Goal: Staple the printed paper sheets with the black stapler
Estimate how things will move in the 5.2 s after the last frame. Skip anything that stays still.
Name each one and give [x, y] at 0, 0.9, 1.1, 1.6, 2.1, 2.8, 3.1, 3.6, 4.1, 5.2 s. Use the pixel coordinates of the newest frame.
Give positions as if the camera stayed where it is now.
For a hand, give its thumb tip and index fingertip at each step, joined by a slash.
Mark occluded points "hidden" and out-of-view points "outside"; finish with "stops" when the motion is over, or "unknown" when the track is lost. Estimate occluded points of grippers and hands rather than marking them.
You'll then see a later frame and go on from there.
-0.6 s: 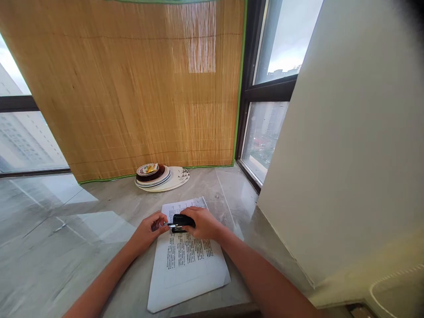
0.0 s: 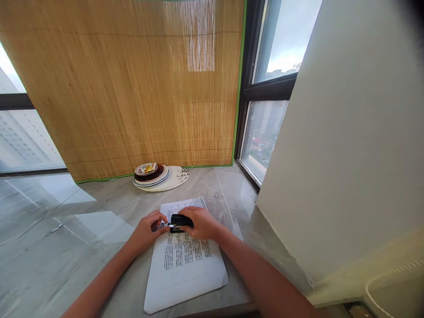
black stapler: [180, 223] [178, 234] [190, 212] [204, 212] [196, 221] [184, 226] [183, 228] [201, 206] [154, 257] [146, 257]
printed paper sheets: [185, 256] [185, 256] [185, 256] [163, 262] [159, 271] [152, 274] [152, 274] [152, 274] [152, 274] [157, 269]
left hand: [171, 227]/[166, 225] [170, 229]/[167, 228] [170, 228]/[176, 220] [173, 247]/[182, 233] [176, 250]/[188, 237] [179, 255]/[190, 238] [179, 255]/[190, 240] [169, 232]/[175, 217] [142, 205]/[143, 212] [125, 203]/[129, 206]
right hand: [182, 230]/[178, 219] [177, 241]/[171, 230] [188, 217]/[186, 205] [203, 217]/[199, 207] [195, 226]/[191, 218] [184, 228]/[178, 223] [186, 230]/[182, 229] [204, 210]/[208, 209] [163, 262]/[166, 258] [148, 219]/[151, 206]

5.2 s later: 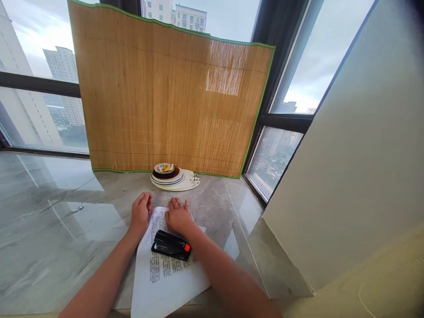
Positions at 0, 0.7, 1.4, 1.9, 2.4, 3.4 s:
black stapler: [172, 246] [172, 246] [165, 254] [163, 255] [165, 239] [169, 249]
left hand: [151, 195]/[152, 199] [161, 201]/[161, 206] [157, 207]/[159, 211] [152, 205]/[155, 208] [138, 198]/[142, 198] [150, 199]/[151, 200]
right hand: [165, 214]/[167, 203] [169, 221]/[166, 214] [184, 250]/[176, 241] [178, 249]/[185, 249] [164, 246]/[167, 235] [171, 257]/[167, 252]

